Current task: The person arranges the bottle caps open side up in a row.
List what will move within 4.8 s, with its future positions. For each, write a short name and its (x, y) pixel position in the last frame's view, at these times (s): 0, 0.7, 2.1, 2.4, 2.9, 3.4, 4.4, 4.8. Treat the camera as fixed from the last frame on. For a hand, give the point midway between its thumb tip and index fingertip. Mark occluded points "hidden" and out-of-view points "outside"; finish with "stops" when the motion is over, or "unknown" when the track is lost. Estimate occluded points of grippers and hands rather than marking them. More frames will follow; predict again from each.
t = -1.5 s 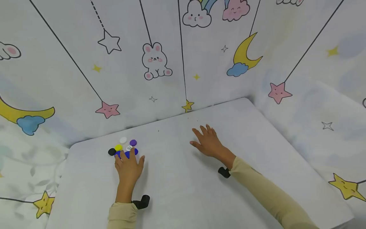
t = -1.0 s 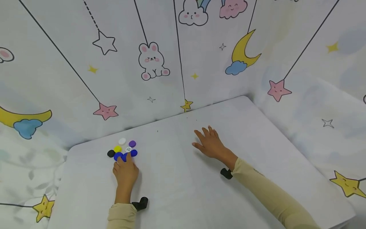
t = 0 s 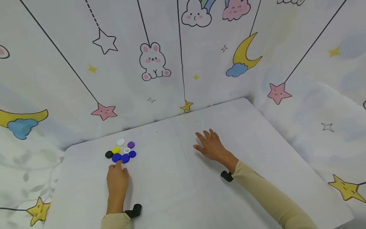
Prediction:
left hand: (123, 166) (156, 145) (165, 148) (168, 148) (170, 146) (170, 148) (165, 152) (165, 154)
right hand: (197, 141) (193, 136) (182, 138) (180, 141) (173, 143) (172, 145) (165, 148) (166, 151)

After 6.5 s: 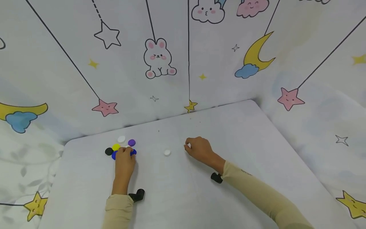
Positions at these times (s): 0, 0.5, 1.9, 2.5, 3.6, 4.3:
large blue bottle cap: hidden hidden (130, 154) (144, 152) (154, 145) (163, 144)
left hand: (133, 153) (128, 155) (132, 153) (147, 152) (156, 147) (164, 147)
right hand: (186, 146) (187, 150) (185, 152) (183, 153) (170, 146) (168, 146)

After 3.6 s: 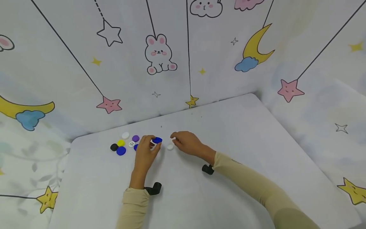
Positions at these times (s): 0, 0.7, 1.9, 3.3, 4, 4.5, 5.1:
large blue bottle cap: (157, 140) (165, 138) (172, 141) (181, 140) (180, 142) stops
left hand: (159, 141) (166, 141) (172, 141) (172, 146) (169, 149) (161, 148) (141, 146)
right hand: (173, 140) (170, 140) (173, 142) (182, 140) (181, 142) stops

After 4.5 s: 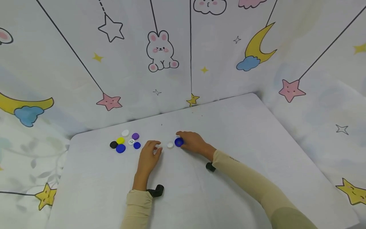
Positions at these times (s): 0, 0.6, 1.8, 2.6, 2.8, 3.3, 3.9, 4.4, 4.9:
small blue bottle cap: (137, 145) hidden (146, 146) (161, 140) (163, 141) (171, 143) (177, 146) (179, 149) (177, 149)
left hand: (162, 146) (141, 144) (148, 144) (165, 141) (167, 142) (173, 146) (176, 150) stops
right hand: (180, 142) (181, 142) (184, 140) (173, 144) (173, 143) (175, 142) (177, 146) stops

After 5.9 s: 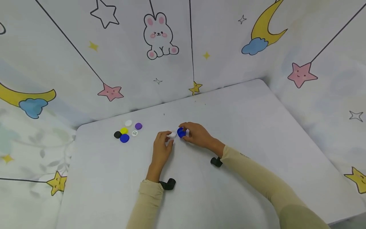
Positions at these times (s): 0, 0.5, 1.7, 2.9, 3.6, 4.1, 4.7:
small blue bottle cap: (182, 133) (188, 129) stops
large blue bottle cap: (124, 138) (124, 138) (124, 138) (124, 138) (125, 137) (126, 136) (131, 136)
left hand: (173, 137) (172, 139) (164, 141) (127, 139) (127, 137) (127, 137) (134, 133)
right hand: (182, 133) (188, 128) (191, 128) (196, 124) stops

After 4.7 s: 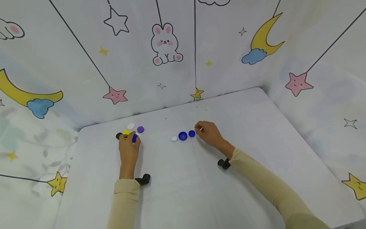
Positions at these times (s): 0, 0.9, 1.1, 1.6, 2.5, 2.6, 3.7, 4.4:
large blue bottle cap: (134, 138) (142, 138) (145, 138) (147, 138) (152, 139) (155, 139) (178, 138) (179, 139)
left hand: (137, 135) (145, 138) (147, 138) (149, 138) (154, 139) (157, 140) (180, 142) (180, 143)
right hand: (197, 130) (194, 130) (195, 131) (194, 131) (193, 132) (191, 133) (182, 137) (180, 138)

